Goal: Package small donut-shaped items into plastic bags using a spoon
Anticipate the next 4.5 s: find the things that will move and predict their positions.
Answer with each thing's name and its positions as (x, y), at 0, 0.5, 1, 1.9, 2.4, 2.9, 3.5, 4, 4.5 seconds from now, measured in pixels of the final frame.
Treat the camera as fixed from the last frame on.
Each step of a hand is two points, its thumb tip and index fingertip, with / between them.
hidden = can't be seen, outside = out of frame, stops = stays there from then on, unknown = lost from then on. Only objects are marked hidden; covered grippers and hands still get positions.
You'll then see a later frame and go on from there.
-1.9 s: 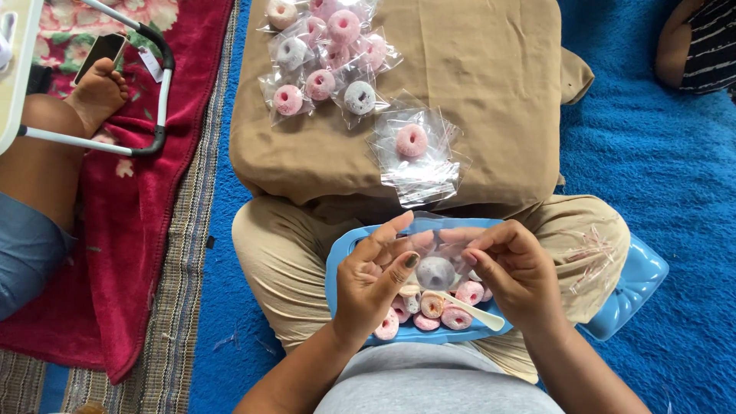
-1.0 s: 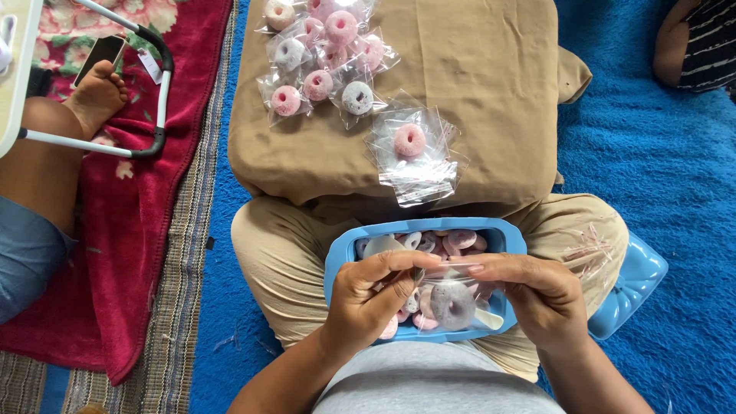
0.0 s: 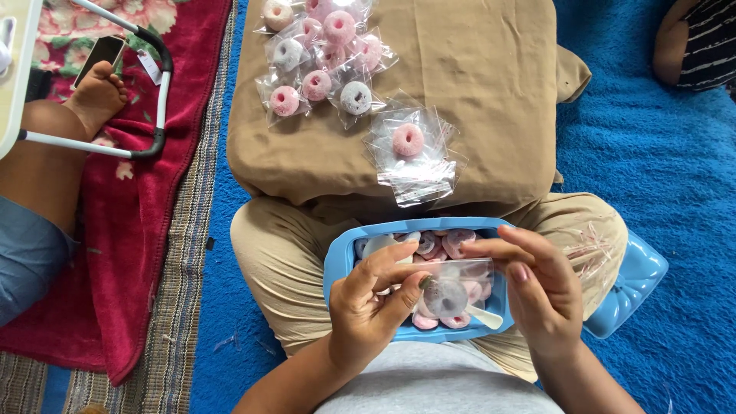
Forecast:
bagged white donut: (445, 297) (445, 289) (438, 283) (446, 299) (326, 161) (306, 126) stops
left hand: (420, 282)/(413, 248) (422, 284)/(409, 250) (441, 286)/(436, 252) (434, 286)/(444, 273) (299, 145)/(299, 136) (281, 99)/(282, 86) (397, 182)/(395, 164) (401, 185)/(394, 169) (411, 199)/(409, 179)
right hand: (515, 273)/(496, 240) (477, 270)/(465, 262) (464, 277)/(456, 266) (480, 286)/(465, 279) (511, 265)/(486, 255) (507, 266)/(485, 259) (509, 263)/(488, 256) (489, 238)/(477, 221) (426, 169)/(414, 140)

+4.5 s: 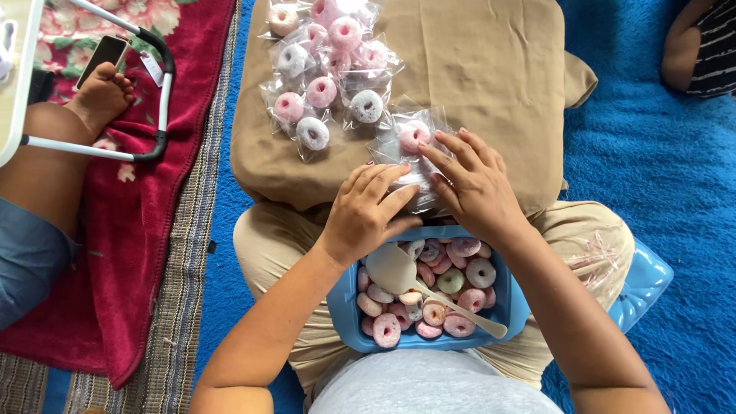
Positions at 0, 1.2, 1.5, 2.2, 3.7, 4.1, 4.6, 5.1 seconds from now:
clear plastic bag: (408, 187) (391, 188) (341, 197) (436, 263) (346, 223) (338, 225) (344, 220) (345, 220)
cream plastic spoon: (438, 298) (438, 298) (438, 298) (438, 298) (438, 299) (460, 283) (459, 272) (460, 274)
left hand: (418, 207)/(416, 188) (373, 205)/(369, 208) (317, 205)/(307, 207) (439, 282)/(422, 231) (348, 239)/(332, 216) (340, 236)/(324, 215) (346, 231)/(330, 211) (355, 228)/(341, 206)
right hand: (434, 178)/(422, 148) (436, 178)/(425, 142) (439, 168)/(423, 148) (445, 280)/(460, 276) (468, 330)/(480, 320) (515, 316)/(511, 291) (521, 305)/(503, 284) (501, 276)/(485, 274)

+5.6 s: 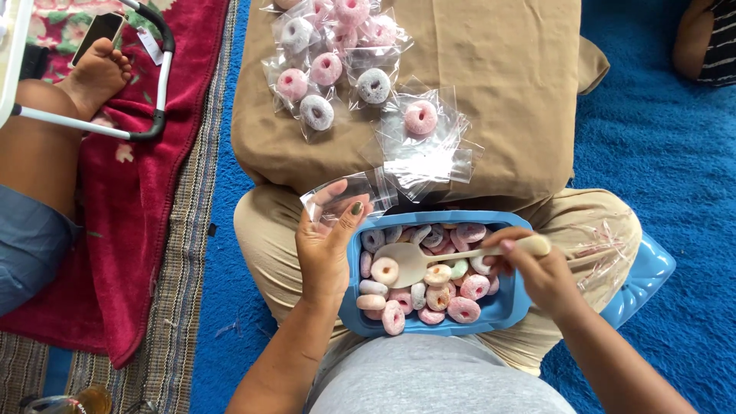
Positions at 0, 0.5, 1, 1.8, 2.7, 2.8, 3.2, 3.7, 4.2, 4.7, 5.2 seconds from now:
clear plastic bag: (348, 199) (374, 217) (411, 235) (309, 187) (357, 190) (364, 193) (391, 206) (447, 223) (468, 240) stops
cream plastic spoon: (458, 256) (575, 257) (576, 258) (497, 287) (451, 301) (465, 289) (445, 295) stops
pale peach donut: (385, 270) (460, 244) (451, 230) (303, 190) (348, 194) (356, 198) (381, 209) (427, 236) (471, 249) (467, 268) (469, 261)
left hand: (359, 205)/(342, 184) (387, 229)/(376, 201) (411, 243)/(411, 219) (294, 210)/(307, 176) (334, 205)/(353, 175) (343, 206)/(364, 179) (378, 220)/(386, 189) (433, 252)/(429, 209) (448, 258)/(445, 244) (441, 248)/(442, 237) (444, 247)/(447, 234)
right hand: (507, 243)/(487, 244) (679, 265)/(650, 262) (680, 283)/(647, 269) (576, 332)/(549, 319) (508, 321)/(492, 323) (531, 311)/(515, 314) (497, 354)/(470, 313) (468, 250)/(469, 237) (497, 255)/(505, 250) (496, 251)/(500, 245) (486, 248)/(492, 243)

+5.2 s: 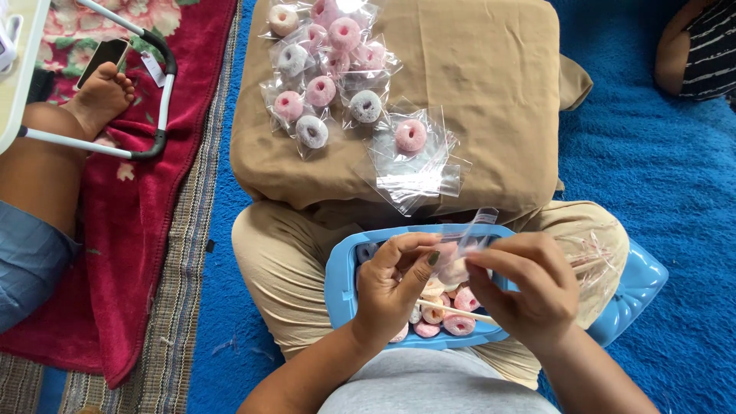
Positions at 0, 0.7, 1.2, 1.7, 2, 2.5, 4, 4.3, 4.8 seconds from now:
clear plastic bag: (459, 253) (448, 242) (442, 257) (421, 245) (426, 244) (428, 248) (452, 261) (453, 271) (458, 287)
pale peach donut: (453, 270) (441, 269) (433, 268) (419, 256) (422, 259) (432, 268) (450, 276) (451, 282) (458, 297)
thin adhesive backing strip: hidden hidden (486, 237) (585, 252) (577, 258) (582, 254) hidden hidden hidden
left hand: (433, 258)/(436, 245) (433, 262)/(434, 237) (416, 267)/(422, 244) (390, 257)/(393, 232) (394, 254)/(397, 228) (392, 248)/(396, 223) (417, 250)/(423, 237) (413, 256)/(421, 243) (415, 269)/(423, 257)
right hand: (472, 259)/(477, 254) (443, 242)/(445, 235) (509, 234)/(509, 231) (586, 258)/(584, 260) (567, 270)/(569, 263) (575, 257)/(584, 260) (479, 252)/(483, 233) (487, 257)/(479, 234) (500, 266)/(483, 260)

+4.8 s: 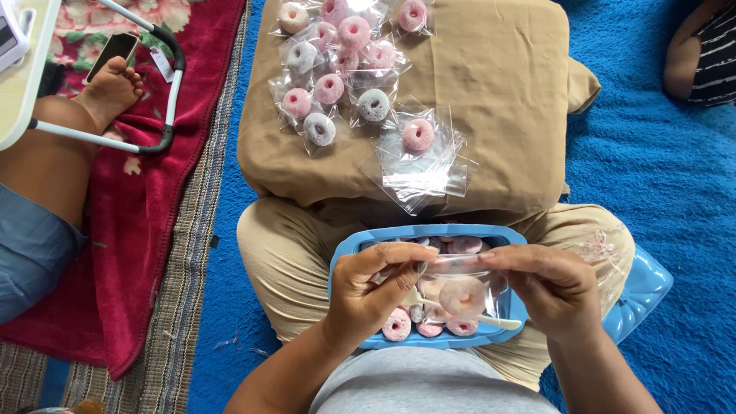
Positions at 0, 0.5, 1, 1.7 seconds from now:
left hand: (421, 268)/(429, 256) (422, 283)/(435, 278) (435, 301)/(420, 246) (439, 287)/(431, 253)
right hand: (505, 268)/(488, 261) (506, 267)/(491, 270) (504, 273)/(487, 269) (472, 277)/(470, 270)

